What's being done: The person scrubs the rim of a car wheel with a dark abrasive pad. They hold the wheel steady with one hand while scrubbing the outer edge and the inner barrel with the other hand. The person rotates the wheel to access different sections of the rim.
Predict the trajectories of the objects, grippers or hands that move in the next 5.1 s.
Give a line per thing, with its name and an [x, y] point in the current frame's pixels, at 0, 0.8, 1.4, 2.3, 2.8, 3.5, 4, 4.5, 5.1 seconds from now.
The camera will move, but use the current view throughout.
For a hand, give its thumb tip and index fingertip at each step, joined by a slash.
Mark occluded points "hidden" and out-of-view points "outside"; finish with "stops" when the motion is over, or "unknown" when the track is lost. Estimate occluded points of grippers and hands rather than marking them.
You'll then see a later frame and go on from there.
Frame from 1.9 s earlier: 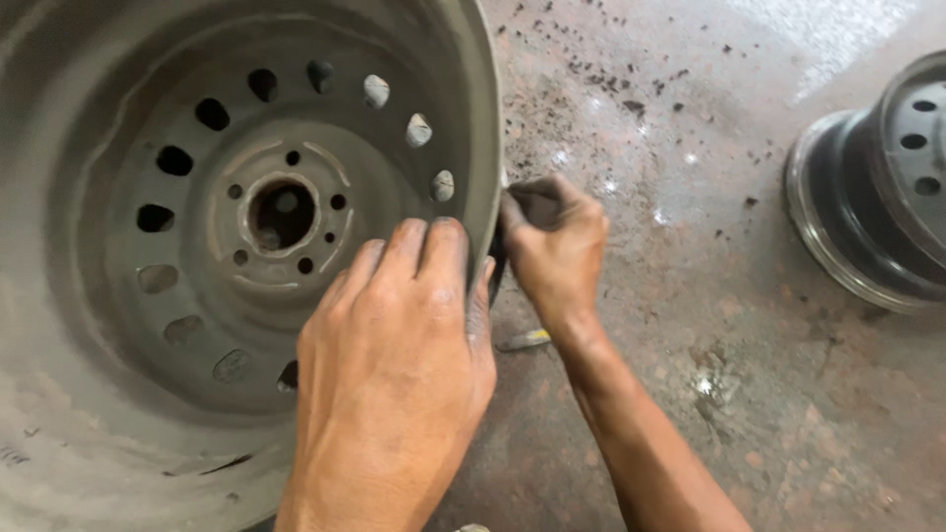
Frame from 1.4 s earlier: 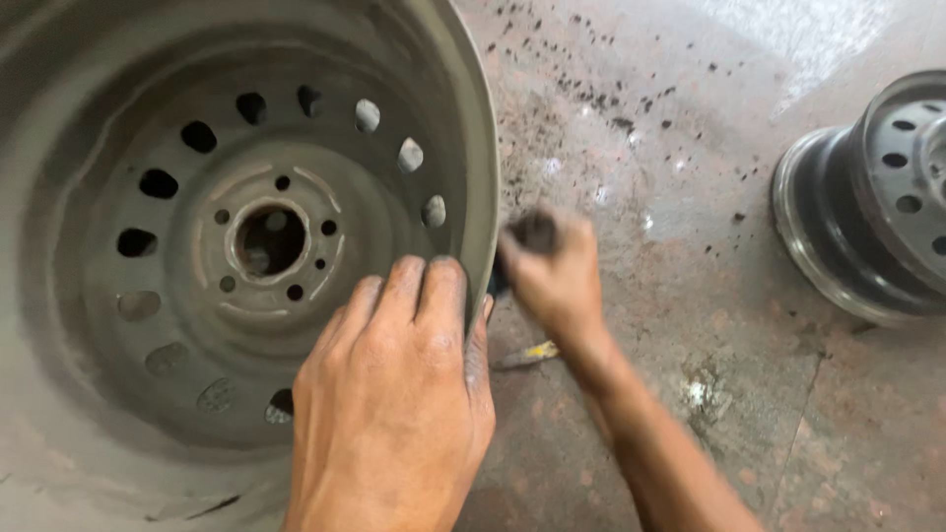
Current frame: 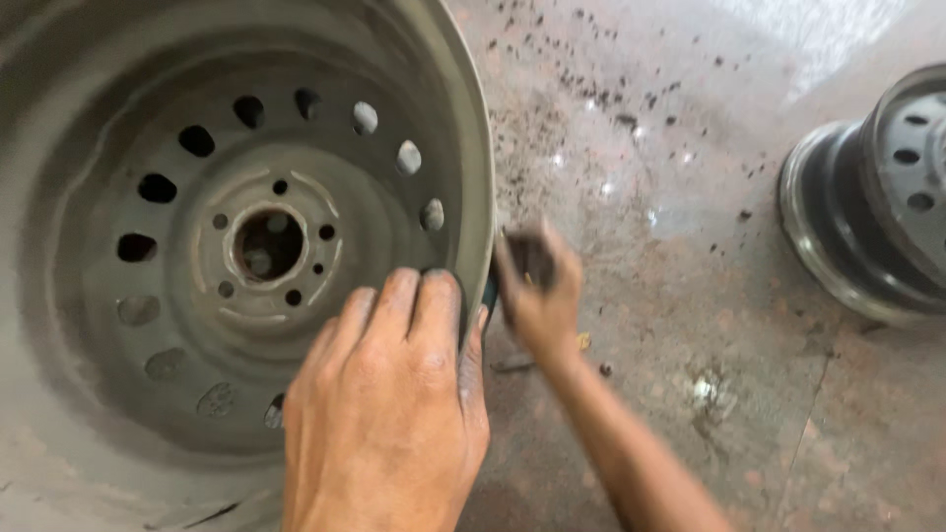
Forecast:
large grey steel wheel rim: [268, 245] [278, 242] [267, 261] [272, 250] [270, 236] [290, 233] [283, 248] [290, 218] [299, 238]
dark abrasive pad: [525, 262] [510, 155] [517, 280] [511, 149] [641, 265] [539, 282] [531, 237] [540, 173] [547, 188]
left hand: [473, 330]/[445, 309] [468, 343]/[440, 313] [468, 342]/[439, 323] [482, 347]/[451, 331] [363, 461]/[314, 409] [441, 374]/[375, 402] [481, 363]/[422, 358] [515, 363]/[436, 340] [525, 382]/[440, 353]
right hand: [493, 224]/[499, 228] [477, 167]/[496, 168] [488, 239]/[510, 254] [475, 167]/[500, 163] [620, 261]/[639, 254] [527, 328]/[511, 253] [549, 290]/[503, 229] [552, 238]/[522, 207] [545, 260]/[513, 195]

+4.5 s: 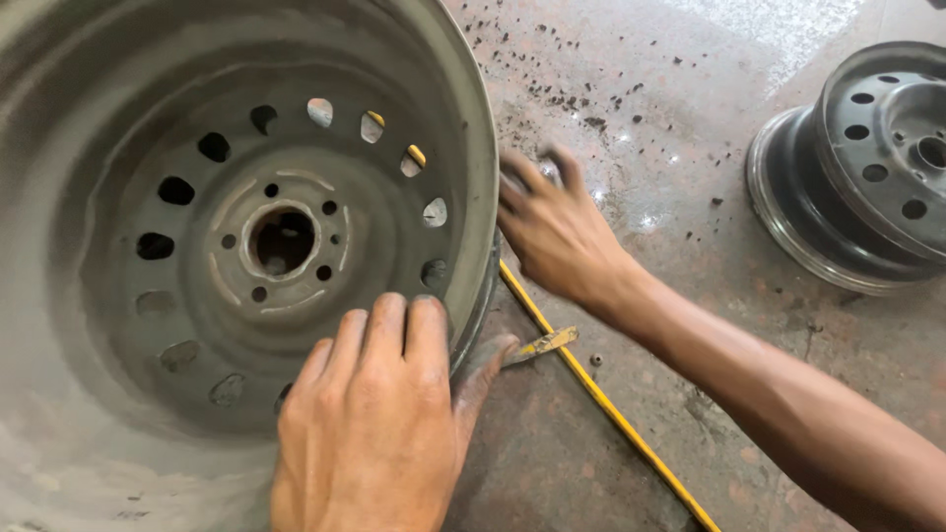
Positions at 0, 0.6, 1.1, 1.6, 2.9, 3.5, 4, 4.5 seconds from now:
large grey steel wheel rim: [281, 241] [290, 259] [298, 261] [284, 254] [293, 246] [291, 242] [290, 234] [283, 237]
dark abrasive pad: [514, 180] [522, 195] [534, 250] [526, 230] [514, 182] [507, 172] [505, 153] [515, 242]
left hand: [500, 358]/[425, 342] [511, 375]/[430, 354] [502, 373]/[415, 342] [511, 380]/[417, 343] [511, 387]/[422, 372] [496, 390]/[409, 361] [503, 383]/[411, 357] [509, 387]/[412, 364]
right hand: [531, 240]/[501, 214] [527, 262]/[491, 203] [522, 250]/[525, 237] [497, 214]/[492, 211] [483, 194]/[489, 181] [483, 181]/[481, 159] [474, 169]/[482, 159] [485, 218]/[505, 218]

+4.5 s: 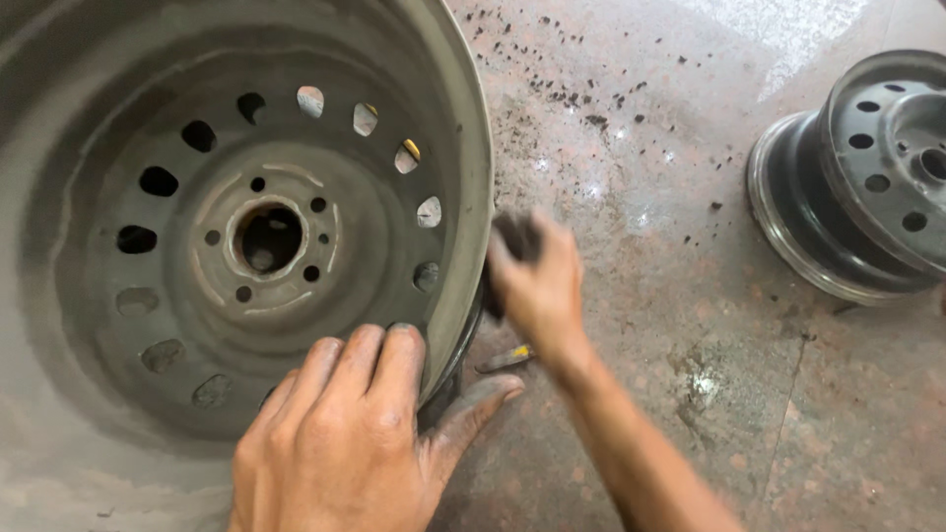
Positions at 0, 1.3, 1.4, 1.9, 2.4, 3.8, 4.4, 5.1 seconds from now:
large grey steel wheel rim: [269, 238] [276, 257] [278, 252] [268, 255] [272, 253] [231, 243] [247, 252] [261, 262]
dark abrasive pad: [513, 245] [499, 321] [511, 278] [510, 246] [510, 270] [513, 211] [528, 257] [499, 273]
left hand: [502, 402]/[402, 374] [500, 402]/[412, 364] [499, 401]/[409, 366] [498, 402]/[403, 379] [497, 405]/[399, 380] [378, 416]/[313, 421] [479, 390]/[400, 341] [489, 393]/[400, 325]
right hand: [483, 219]/[504, 220] [485, 286]/[507, 283] [489, 270]/[509, 271] [488, 240]/[499, 235] [483, 249]/[506, 238] [507, 221]/[478, 196] [516, 298]/[478, 254] [503, 322]/[475, 236]

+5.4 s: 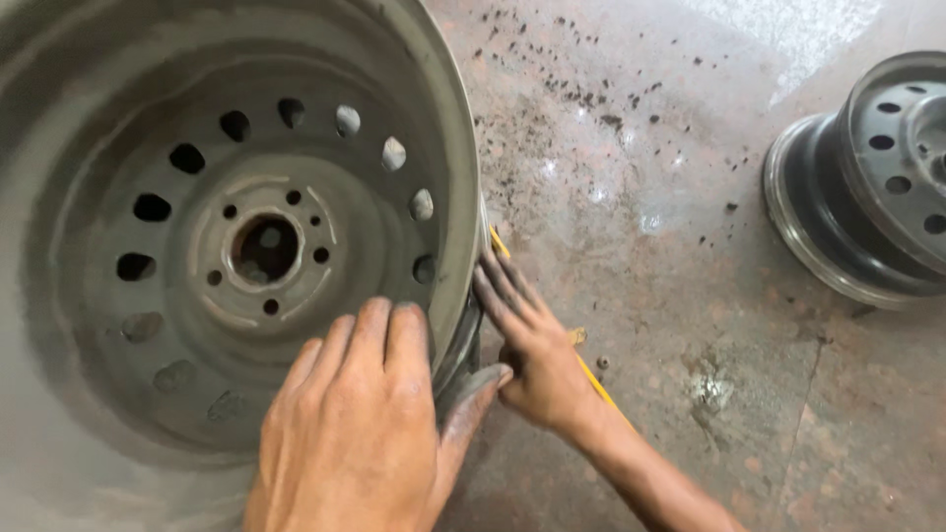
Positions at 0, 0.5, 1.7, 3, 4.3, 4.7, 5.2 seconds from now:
large grey steel wheel rim: [265, 248] [262, 252] [252, 252] [255, 260] [260, 273] [226, 221] [244, 241]
dark abrasive pad: [500, 288] [504, 133] [518, 262] [516, 212] [534, 277] [506, 84] [494, 216]
left hand: [490, 384]/[404, 333] [488, 394]/[404, 331] [488, 375]/[404, 316] [496, 387]/[406, 327] [322, 491]/[285, 458] [380, 402]/[322, 428] [455, 376]/[381, 324]
right hand: [506, 336]/[478, 255] [512, 231]/[463, 172] [495, 312]/[470, 268] [520, 285]/[479, 233] [504, 288]/[513, 249] [474, 95]/[477, 72] [462, 190]/[472, 195]

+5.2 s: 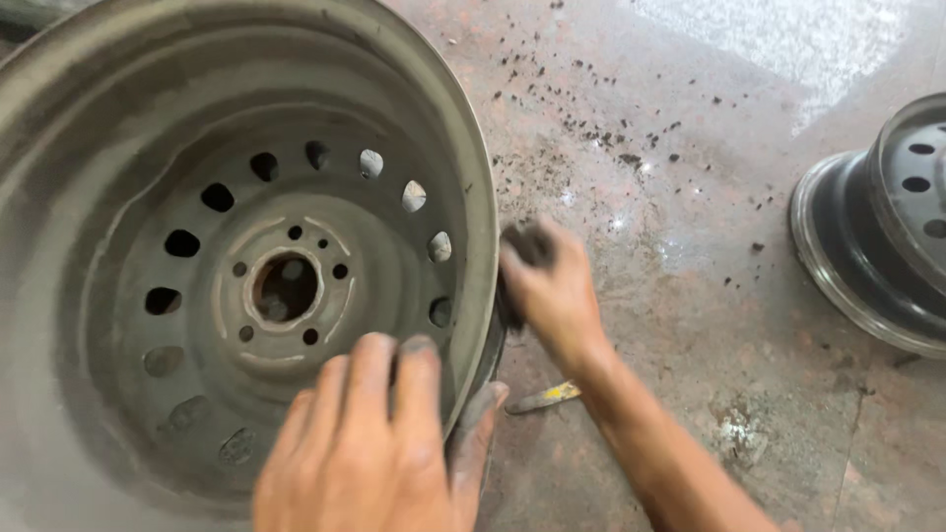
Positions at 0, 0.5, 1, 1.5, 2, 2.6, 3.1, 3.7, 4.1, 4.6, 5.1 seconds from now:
large grey steel wheel rim: [285, 287] [303, 279] [293, 280] [297, 281] [297, 272] [294, 269] [302, 275] [298, 288] [297, 269] [310, 276] [299, 277]
dark abrasive pad: [523, 256] [507, 154] [518, 297] [518, 202] [514, 205] [524, 229] [527, 251] [523, 242] [504, 162] [616, 335] [553, 170]
left hand: [483, 425]/[412, 370] [494, 438]/[402, 361] [505, 423]/[405, 346] [496, 422]/[397, 344] [494, 429]/[395, 351] [496, 444]/[401, 363] [511, 414]/[403, 335] [509, 432]/[401, 348] [495, 442]/[400, 359] [456, 471]/[392, 435] [422, 462]/[323, 480]
right hand: [492, 231]/[501, 234] [474, 182]/[506, 180] [503, 258]/[526, 255] [489, 214]/[514, 225] [492, 221]/[498, 210] [497, 233]/[510, 228] [500, 255]/[513, 266] [499, 246]/[504, 239] [476, 176]/[471, 153] [603, 317]/[602, 322] [519, 178]/[535, 132]

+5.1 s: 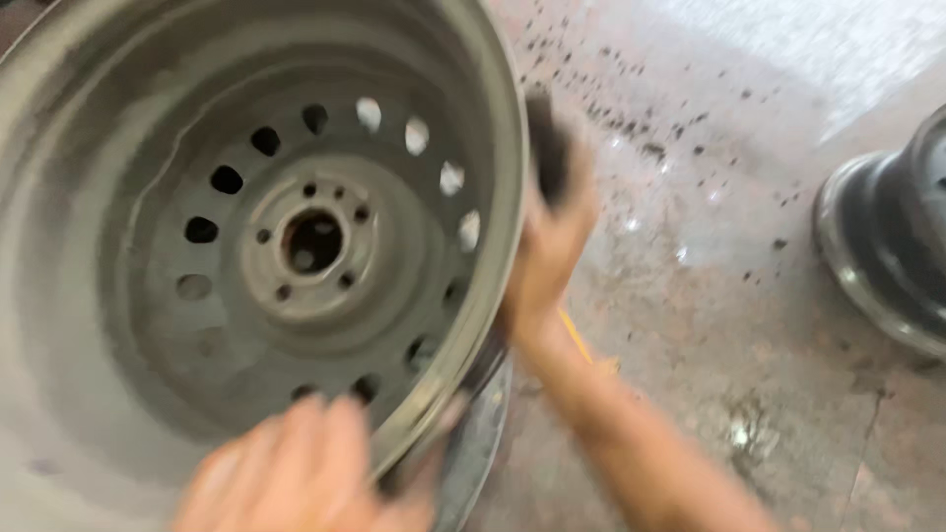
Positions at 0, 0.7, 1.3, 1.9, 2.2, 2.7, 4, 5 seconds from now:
large grey steel wheel rim: [312, 242] [318, 230] [326, 210] [326, 215] [320, 227] [303, 231] [319, 241] [304, 240]
dark abrasive pad: [547, 148] [535, 252] [526, 125] [532, 181] [526, 188] [526, 238] [536, 215] [524, 248]
left hand: [421, 417]/[329, 428] [515, 324]/[461, 284] [509, 339]/[466, 301] [506, 334]/[460, 302] [502, 333]/[458, 302] [503, 315]/[452, 299] [505, 307]/[458, 297] [503, 320]/[458, 301]
right hand: [515, 154]/[530, 113] [509, 220]/[524, 224] [490, 153]/[489, 130] [505, 184]/[502, 160] [498, 185]/[500, 169] [500, 211]/[516, 214] [514, 241]/[515, 207] [528, 301]/[502, 221]

